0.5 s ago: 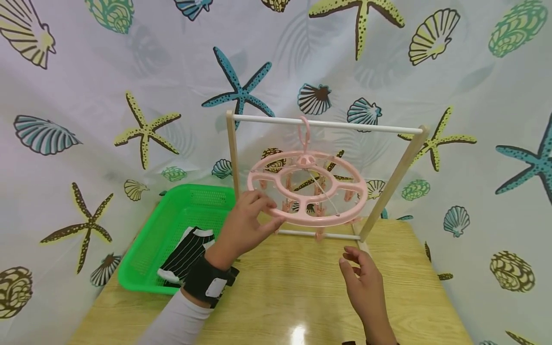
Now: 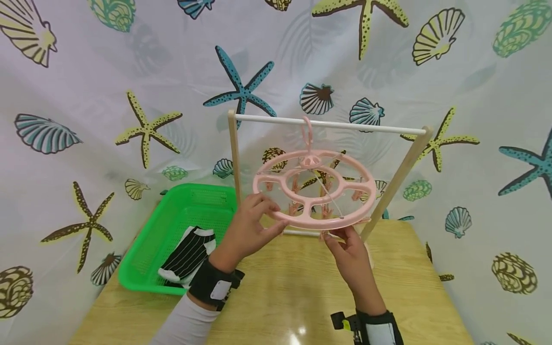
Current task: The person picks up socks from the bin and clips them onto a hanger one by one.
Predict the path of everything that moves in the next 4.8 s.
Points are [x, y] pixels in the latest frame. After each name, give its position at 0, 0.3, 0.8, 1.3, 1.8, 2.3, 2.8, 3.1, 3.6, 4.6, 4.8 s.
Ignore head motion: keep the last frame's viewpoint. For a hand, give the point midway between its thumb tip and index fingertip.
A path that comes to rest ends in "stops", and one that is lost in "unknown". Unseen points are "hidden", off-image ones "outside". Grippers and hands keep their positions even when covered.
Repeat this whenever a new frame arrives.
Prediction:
pink round clip hanger: [315, 186] [315, 186] [315, 187] [315, 186] [306, 186] [299, 187] [310, 187] stops
black sock with white stripes: [187, 254] [187, 254] [187, 254] [187, 254] [187, 254] [187, 254] [190, 256] [193, 256] [193, 254] [198, 253] [201, 247]
left hand: [284, 217] [282, 216] [280, 217] [278, 218] [263, 210] [217, 216] [199, 234] [197, 236] [198, 238] [200, 236] [206, 229]
right hand: [325, 224] [319, 231] [314, 240] [318, 243] stops

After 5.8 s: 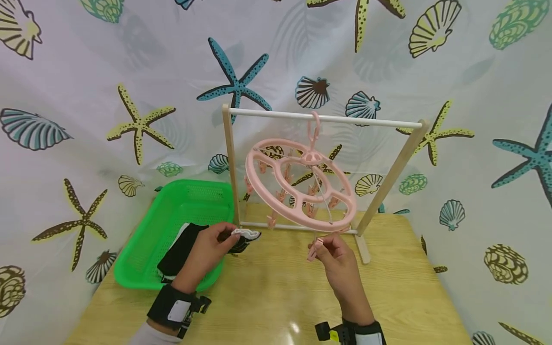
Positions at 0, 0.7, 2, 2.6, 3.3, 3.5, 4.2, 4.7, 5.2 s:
pink round clip hanger: [302, 181] [302, 181] [300, 181] [303, 180] [309, 182] [305, 180] [315, 185] stops
black sock with white stripes: [239, 243] [278, 269] [287, 270] [294, 272] [291, 280] [294, 281] [293, 278] [289, 260] [289, 260]
left hand: [243, 230] [284, 252] [298, 249] [304, 231] [306, 222] [310, 223] [304, 228] [298, 227] [295, 228]
right hand: [315, 240] [310, 240] [307, 239] [305, 239] [300, 240] [299, 240] [299, 239] [302, 239] [322, 247]

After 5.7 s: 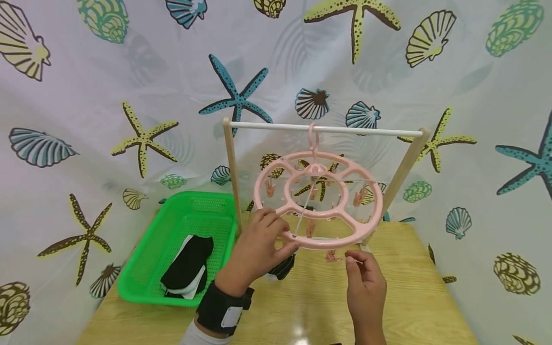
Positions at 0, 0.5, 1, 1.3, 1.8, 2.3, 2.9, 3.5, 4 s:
plain black sock: [187, 262] [187, 262] [187, 262] [187, 262] [187, 262] [187, 262] [187, 262] [192, 260] [197, 255]
left hand: [294, 236] [293, 236] [291, 237] [291, 237] [290, 237] [272, 225] [210, 226] [199, 237] [200, 236]
right hand: [345, 249] [329, 245] [325, 254] stops

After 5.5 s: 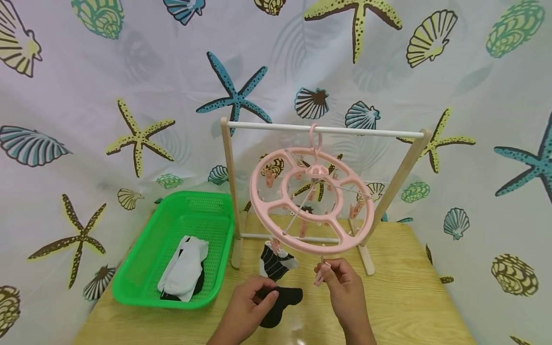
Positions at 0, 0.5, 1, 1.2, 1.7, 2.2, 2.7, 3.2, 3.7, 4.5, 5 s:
plain black sock: [277, 304] [305, 309] [309, 307] [307, 304] [307, 306] [304, 305] [304, 302] [306, 305] [308, 302] [290, 283] [290, 283]
left hand: [281, 284] [308, 290] [309, 282] [308, 278] [310, 277] [307, 275] [306, 267] [314, 248] [308, 247] [301, 243] [295, 244]
right hand: [320, 260] [321, 260] [322, 260] [322, 260] [321, 260] [318, 260] [316, 260] [316, 260] [316, 257] [328, 264] [361, 254]

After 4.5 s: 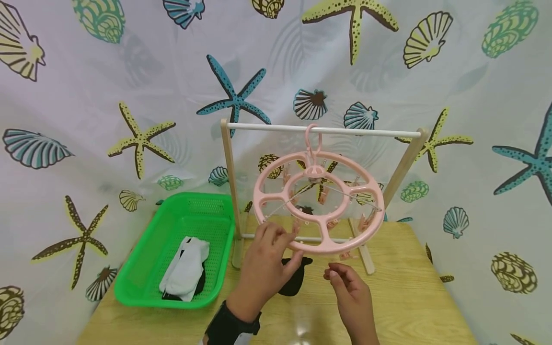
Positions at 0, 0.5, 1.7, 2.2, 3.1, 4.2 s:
left hand: [300, 242] [294, 243] [289, 242] [288, 242] [232, 266] [195, 244]
right hand: [327, 263] [360, 253] [337, 258] [335, 259] [337, 260] [332, 261]

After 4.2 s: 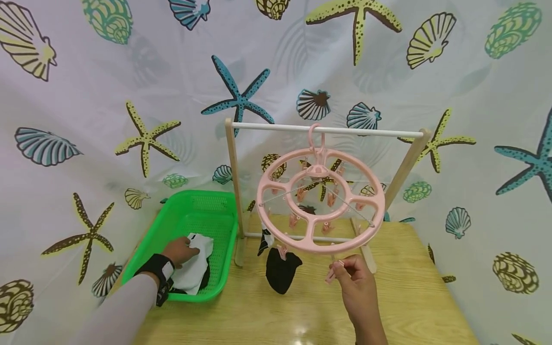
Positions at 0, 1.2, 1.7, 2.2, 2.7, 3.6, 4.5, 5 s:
plain white sock: [193, 264] [195, 264] [194, 266] [205, 265] [225, 263] [295, 299] [309, 297] [308, 294]
left hand: [198, 242] [199, 241] [199, 244] [215, 238] [234, 241] [298, 280] [315, 270] [315, 269]

